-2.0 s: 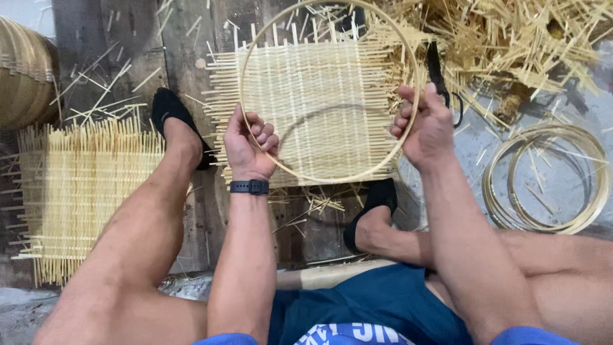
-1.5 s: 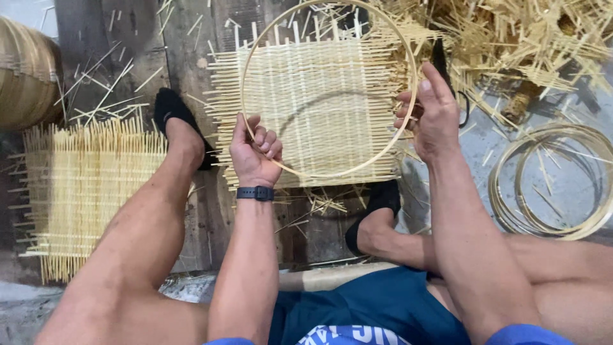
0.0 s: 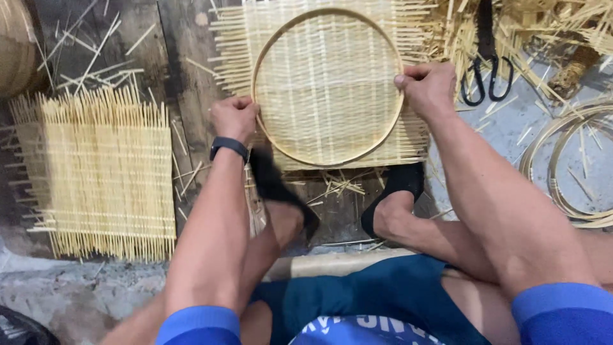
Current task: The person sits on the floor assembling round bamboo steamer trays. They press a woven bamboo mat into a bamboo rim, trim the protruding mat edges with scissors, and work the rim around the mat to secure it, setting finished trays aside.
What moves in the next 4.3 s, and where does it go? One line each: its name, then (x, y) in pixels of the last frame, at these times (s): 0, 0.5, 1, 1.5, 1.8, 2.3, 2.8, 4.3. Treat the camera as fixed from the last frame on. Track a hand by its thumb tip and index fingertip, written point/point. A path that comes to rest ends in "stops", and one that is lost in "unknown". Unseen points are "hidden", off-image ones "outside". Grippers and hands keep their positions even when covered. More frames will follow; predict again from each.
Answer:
bamboo rim hoop: (328, 87) (327, 84) (338, 87) (343, 79) (339, 92) (342, 97) (319, 89) (333, 108)
woven bamboo mat: (326, 84) (326, 84) (327, 63) (335, 47) (336, 59) (342, 78) (321, 83) (335, 106)
left hand: (255, 104)/(253, 100) (256, 103)/(254, 98) (311, 13)/outside (316, 2)/(320, 2) outside/(313, 11) (312, 1)/(304, 23) (242, 26)/(247, 39) (252, 70)/(231, 70)
right hand: (398, 79)/(405, 72) (399, 77)/(402, 72) (312, 155)/(315, 103) (333, 46)/(331, 27) outside/(338, 5) outside/(385, 30) outside/(387, 10) (434, 98)/(423, 99)

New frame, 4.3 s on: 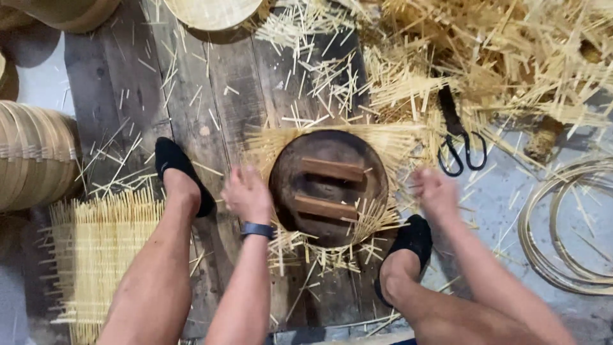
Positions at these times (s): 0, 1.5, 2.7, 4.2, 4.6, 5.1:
bamboo rim hoop: (329, 189) (318, 191) (318, 199) (314, 212) stops
woven bamboo mat: (330, 187) (319, 193) (318, 200) (312, 212) (307, 217) (307, 216)
round dark wooden mold with handles: (329, 189) (318, 191) (318, 199) (314, 212) stops
black scissors: (457, 132) (387, 182) (388, 161) (356, 160) (356, 164) (353, 157)
left hand: (254, 166)/(239, 166) (349, 195)/(312, 159) (345, 214)/(332, 174) (342, 200)/(332, 187) (350, 226)/(339, 211) (340, 211)/(300, 181)
right hand: (423, 171)/(416, 172) (396, 208)/(418, 192) (399, 177)/(421, 174) (376, 173)/(391, 163) (382, 164)/(394, 175) (390, 166)/(394, 164)

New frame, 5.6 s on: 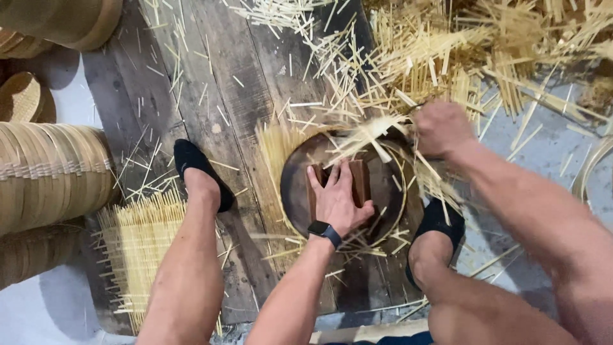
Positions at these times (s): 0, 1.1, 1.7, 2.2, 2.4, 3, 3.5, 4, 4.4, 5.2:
bamboo rim hoop: (343, 190) (340, 186) (339, 185) (337, 186) (338, 185) (338, 186) (346, 186) (342, 174) (340, 188) (339, 201)
round dark wooden mold with handles: (343, 190) (340, 186) (339, 185) (337, 186) (338, 185) (338, 186) (346, 186) (347, 174) (339, 189) (340, 201)
black scissors: (407, 129) (422, 129) (406, 134) (398, 132) (378, 125) (401, 129) outside outside (494, 81) (492, 117)
left hand: (371, 205)/(338, 160) (348, 215)/(366, 188) (340, 227)/(364, 208) (359, 182)/(317, 164) (364, 175)/(310, 167) (371, 202)/(326, 159) (386, 196)/(346, 140) (394, 44)/outside (321, 133)/(315, 127) (349, 131)/(339, 125)
right hand: (425, 122)/(433, 123) (445, 133)/(454, 133) (435, 144)/(441, 129) (440, 128)/(444, 122) (411, 122)/(422, 122) (434, 141)/(442, 136) (575, 204)/(592, 198) outside (484, 110)/(506, 125) (407, 180)/(413, 181)

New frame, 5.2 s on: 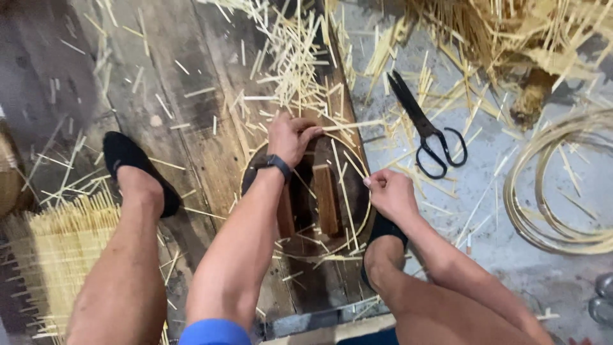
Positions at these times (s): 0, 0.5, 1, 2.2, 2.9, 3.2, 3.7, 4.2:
bamboo rim hoop: (306, 196) (310, 195) (320, 188) (321, 131) (334, 107) (267, 123) (274, 150) outside
woven bamboo mat: hidden hidden hidden hidden (325, 84) (267, 122) (274, 150) outside
round dark wooden mold with handles: (306, 196) (311, 193) (322, 186) (319, 129) (332, 125) (379, 185) (387, 199) (372, 179)
left hand: (317, 127)/(307, 121) (257, 160)/(253, 160) (264, 198)/(261, 205) (260, 157)/(260, 164) (261, 128)/(264, 99) (190, 129)/(207, 127) (278, 198)/(278, 195) (190, 57)/(172, 39)
right hand: (369, 177)/(374, 178) (374, 188)/(379, 183) (382, 180)/(389, 180) (298, 131)/(319, 115) (324, 150)/(329, 121) (401, 204)/(381, 154) (408, 226)/(382, 181) (391, 195)/(373, 179)

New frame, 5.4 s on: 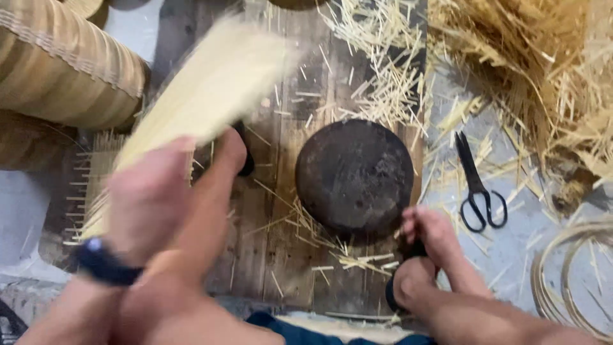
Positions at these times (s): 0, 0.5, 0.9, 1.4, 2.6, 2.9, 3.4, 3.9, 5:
woven bamboo mat: (196, 110) (371, 186) (363, 188) (378, 195) (374, 181) stops
bamboo rim hoop: hidden hidden hidden hidden outside outside outside (565, 130) (394, 165)
left hand: (188, 158)/(194, 156) (325, 196)/(309, 171) (298, 190)/(294, 184) (292, 197)/(292, 189) (286, 170)/(249, 152) (273, 166)/(243, 149) (279, 163)/(249, 151) (394, 160)/(419, 181) (317, 114)/(325, 133)
right hand: (420, 209)/(405, 216) (419, 204)/(420, 195) (420, 207)/(421, 200) (420, 208)/(425, 203) (575, 286)/(584, 274) (543, 286)/(550, 280) outside outside (494, 115)/(479, 147)

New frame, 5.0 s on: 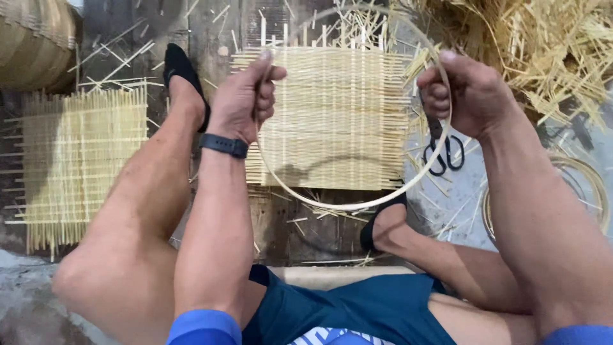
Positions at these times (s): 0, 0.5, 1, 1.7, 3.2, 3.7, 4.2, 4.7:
woven bamboo mat: (326, 117) (326, 117) (326, 117) (326, 117) (326, 117) (348, 96) (345, 108) (337, 118)
bamboo rim hoop: (351, 107) (352, 106) (333, 100) (323, 139) (319, 141) (339, 139) (333, 140) (328, 144)
left hand: (266, 54)/(277, 77) (254, 56)/(265, 79) (252, 101)/(253, 92) (257, 139)/(254, 138) (258, 144)/(253, 142) (320, 74)/(317, 72) (320, 76)/(317, 75) (313, 74)/(310, 72)
right hand: (445, 48)/(430, 84) (454, 51)/(426, 85) (402, 97)/(402, 84) (382, 132)/(388, 130) (369, 130)/(383, 105) (319, 199)/(317, 154) (310, 201)/(324, 181) (325, 195)/(325, 194)

